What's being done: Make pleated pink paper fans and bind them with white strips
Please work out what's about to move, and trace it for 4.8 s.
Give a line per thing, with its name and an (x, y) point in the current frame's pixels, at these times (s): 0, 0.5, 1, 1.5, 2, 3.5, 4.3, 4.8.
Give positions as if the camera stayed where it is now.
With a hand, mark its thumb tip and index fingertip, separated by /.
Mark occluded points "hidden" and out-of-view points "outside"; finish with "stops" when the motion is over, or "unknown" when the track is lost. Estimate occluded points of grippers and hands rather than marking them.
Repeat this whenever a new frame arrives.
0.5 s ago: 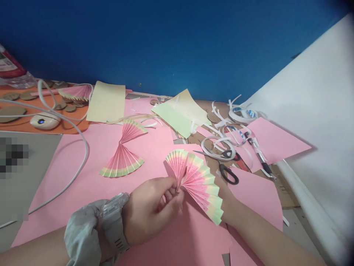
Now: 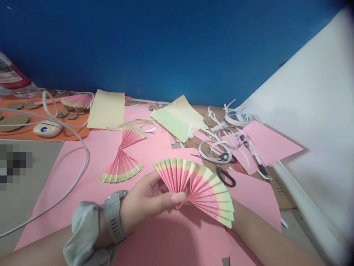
pleated pink paper fan with green edges: (192, 188) (191, 193) (181, 189) (179, 187) (181, 188) (181, 191) (176, 181) (169, 186)
left hand: (186, 191)/(180, 195) (187, 187)/(184, 209) (187, 190)/(184, 218) (186, 193)/(179, 223) (188, 195)/(186, 224) (191, 207)/(186, 227) (180, 184)/(180, 214) (177, 178)/(181, 194)

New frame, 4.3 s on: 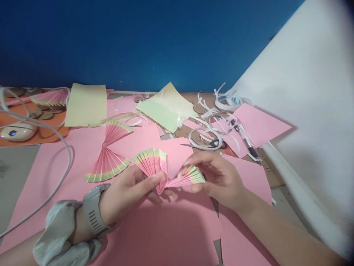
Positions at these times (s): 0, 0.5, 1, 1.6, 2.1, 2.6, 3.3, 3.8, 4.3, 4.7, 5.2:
pleated pink paper fan with green edges: (161, 173) (154, 180) (151, 178) (148, 175) (144, 177) (147, 188) (172, 179) (158, 170) (164, 177) (176, 218) (197, 225)
left hand: (166, 175)/(167, 206) (162, 170)/(167, 186) (154, 163)/(163, 175) (159, 163)/(163, 176) (148, 154)/(156, 167) (138, 150)/(153, 165) (173, 179)/(173, 195) (173, 174)/(173, 198) (169, 184)/(176, 185) (164, 172)/(168, 164) (169, 184)/(183, 224)
right hand: (189, 185)/(189, 166) (171, 196)/(173, 191) (171, 196)/(171, 195) (170, 197)/(174, 199) (169, 209)/(171, 209) (172, 216)/(168, 203) (174, 187)/(172, 181) (202, 176)/(194, 168) (202, 172)/(194, 174) (200, 169)/(192, 171) (234, 168)/(223, 183)

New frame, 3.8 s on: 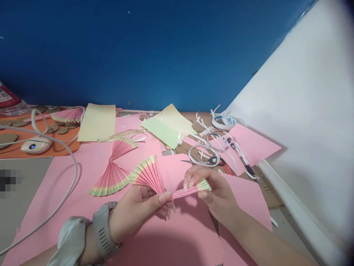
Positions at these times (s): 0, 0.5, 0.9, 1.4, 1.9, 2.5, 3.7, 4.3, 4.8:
pleated pink paper fan with green edges: (161, 186) (166, 193) (178, 233) (197, 241) (191, 232) (199, 215) (196, 194) (193, 196) (199, 197)
left hand: (174, 190)/(174, 214) (171, 200)/(177, 201) (167, 188)/(170, 180) (171, 200)/(184, 243) (175, 196)/outside (185, 217)/(186, 238) (174, 206)/(178, 216) (160, 183)/(179, 208) (164, 203)/(181, 202)
right hand: (200, 193)/(193, 185) (200, 190)/(193, 191) (198, 186)/(192, 188) (226, 187)/(218, 200) (211, 204)/(198, 220) (227, 184)/(200, 197) (208, 169)/(203, 180) (198, 171)/(193, 188) (209, 160)/(212, 178)

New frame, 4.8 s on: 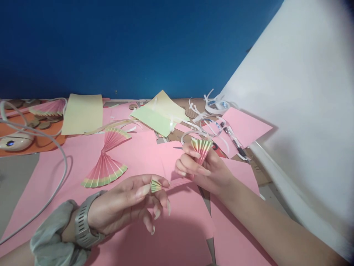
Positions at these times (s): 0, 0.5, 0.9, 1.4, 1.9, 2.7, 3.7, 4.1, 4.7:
pleated pink paper fan with green edges: (187, 179) (182, 183) (174, 189) (171, 183) (166, 181) (157, 184) (157, 185) (161, 183) (159, 179)
left hand: (151, 188)/(169, 186) (159, 184)/(174, 194) (158, 182)/(168, 190) (156, 175)/(159, 180) (151, 169)/(152, 178) (148, 174)/(149, 168) (152, 185)/(157, 175) (152, 185)/(155, 180) (156, 181)/(157, 179)
right hand: (197, 142)/(200, 160) (196, 141)/(193, 160) (183, 163)/(185, 177) (183, 158)/(187, 172) (175, 163)/(176, 175) (166, 204)/(163, 213) (162, 184)/(158, 195) (166, 179)/(168, 183) (162, 173)/(164, 180)

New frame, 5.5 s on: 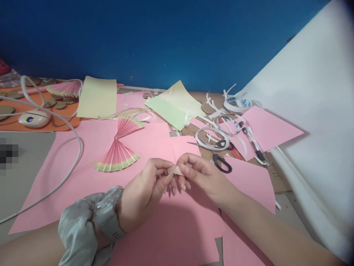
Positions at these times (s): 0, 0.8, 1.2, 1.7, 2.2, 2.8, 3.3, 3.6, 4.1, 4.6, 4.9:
left hand: (171, 173)/(172, 171) (170, 172)/(176, 169) (169, 166)/(172, 163) (174, 164)/(177, 156) (173, 161)/(179, 159) (172, 165)/(172, 167) (174, 185)/(176, 158) (173, 183)/(175, 163) (174, 180)/(169, 175) (167, 171)/(169, 172) (168, 172)/(166, 178)
right hand: (178, 164)/(180, 172) (177, 163)/(182, 171) (176, 162)/(182, 170) (176, 162)/(184, 168) (177, 162)/(181, 165) (181, 167)/(180, 166) (187, 184)/(180, 177) (186, 177)/(179, 174) (187, 177)/(173, 168) (186, 185)/(178, 165) (197, 191)/(183, 175)

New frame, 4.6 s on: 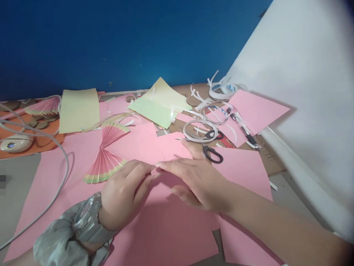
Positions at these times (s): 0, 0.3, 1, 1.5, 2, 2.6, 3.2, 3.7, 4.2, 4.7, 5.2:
pleated pink paper fan with green edges: (157, 172) (162, 174) (165, 173) (163, 174) (164, 168) (159, 169) (165, 169) (162, 172) (161, 159) (165, 167) (168, 172)
left hand: (153, 174)/(156, 174) (155, 175)/(154, 181) (160, 177)/(158, 186) (159, 177)/(158, 182) (157, 179)/(158, 180) (156, 172)/(154, 176) (158, 174)/(155, 179) (154, 177)/(155, 184) (152, 168)/(151, 173) (154, 172)/(156, 174) (158, 172)/(160, 177)
right hand: (170, 186)/(159, 167) (179, 191)/(163, 178) (183, 182)/(171, 182) (166, 185)/(160, 164) (173, 174)/(165, 134) (170, 193)/(155, 158) (183, 182)/(171, 177) (165, 175)/(165, 173) (161, 181)/(162, 162) (173, 159)/(169, 160) (180, 170)/(173, 172)

